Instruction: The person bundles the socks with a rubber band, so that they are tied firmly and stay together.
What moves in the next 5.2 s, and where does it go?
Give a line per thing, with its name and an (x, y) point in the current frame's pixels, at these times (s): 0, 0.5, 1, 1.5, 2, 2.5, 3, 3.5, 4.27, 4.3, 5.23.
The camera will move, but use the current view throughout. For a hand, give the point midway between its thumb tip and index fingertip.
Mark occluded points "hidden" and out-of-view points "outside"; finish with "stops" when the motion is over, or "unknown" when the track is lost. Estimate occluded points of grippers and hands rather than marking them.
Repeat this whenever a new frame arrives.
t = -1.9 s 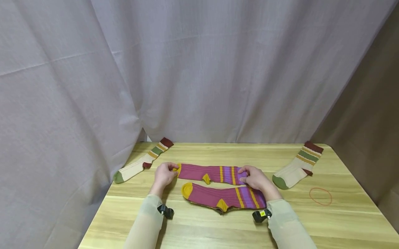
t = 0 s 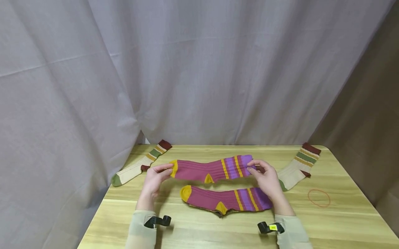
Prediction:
magenta sock with yellow and purple stripes: (211, 170) (215, 174) (219, 176) (225, 186) (225, 195) (224, 198) stops
cream sock with green toe and stripes: (142, 163) (142, 163) (142, 163) (142, 163) (142, 163) (142, 163) (142, 163) (142, 163) (141, 164) (141, 164) (180, 168)
left hand: (180, 167) (181, 169) (184, 171) (190, 177) (191, 183) (191, 186) (191, 192) (186, 180) (166, 155) (166, 155) (199, 170)
right hand: (254, 166) (258, 164) (263, 168) (269, 176) (270, 185) (267, 191) (267, 194) (267, 190) (252, 179) (252, 179) (248, 179)

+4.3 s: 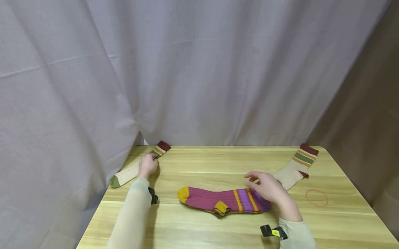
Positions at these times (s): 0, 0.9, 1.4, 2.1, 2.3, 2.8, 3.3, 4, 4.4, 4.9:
cream sock with green toe and stripes: (140, 165) (179, 169) (189, 172) (198, 175) (197, 175) (198, 175) (200, 176) (195, 176) stops
left hand: (164, 156) (198, 171) (209, 174) (218, 178) (218, 178) (217, 177) (208, 171) (171, 168) (172, 170) (173, 173)
right hand: (251, 179) (246, 180) (238, 177) (237, 170) (235, 170) (231, 175) stops

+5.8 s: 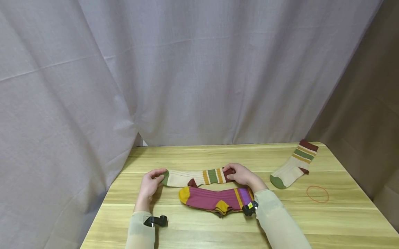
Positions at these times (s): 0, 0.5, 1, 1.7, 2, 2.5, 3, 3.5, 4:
cream sock with green toe and stripes: (196, 178) (196, 177) (197, 174) (200, 171) (206, 180) (217, 186) (223, 189) (224, 192) (224, 195)
left hand: (172, 172) (172, 172) (171, 169) (171, 165) (177, 171) (188, 176) (195, 179) (197, 181) (197, 185)
right hand: (232, 173) (232, 174) (232, 167) (240, 161) (248, 170) (261, 176) (268, 181) (268, 182) (267, 186)

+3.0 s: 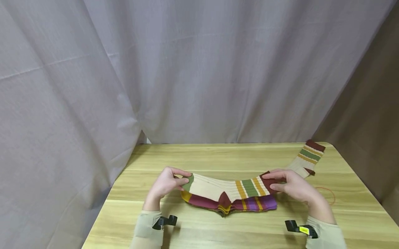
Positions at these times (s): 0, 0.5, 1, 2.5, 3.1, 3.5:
left hand: (197, 178) (199, 180) (199, 184) (194, 187) (193, 177) (198, 174)
right hand: (272, 181) (272, 183) (271, 186) (272, 185) (288, 175) (279, 174)

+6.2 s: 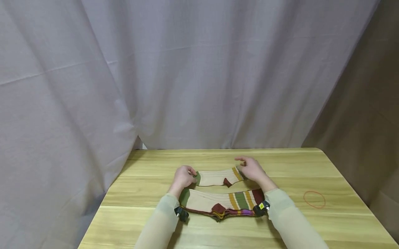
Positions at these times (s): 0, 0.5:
right hand: (242, 161) (260, 170)

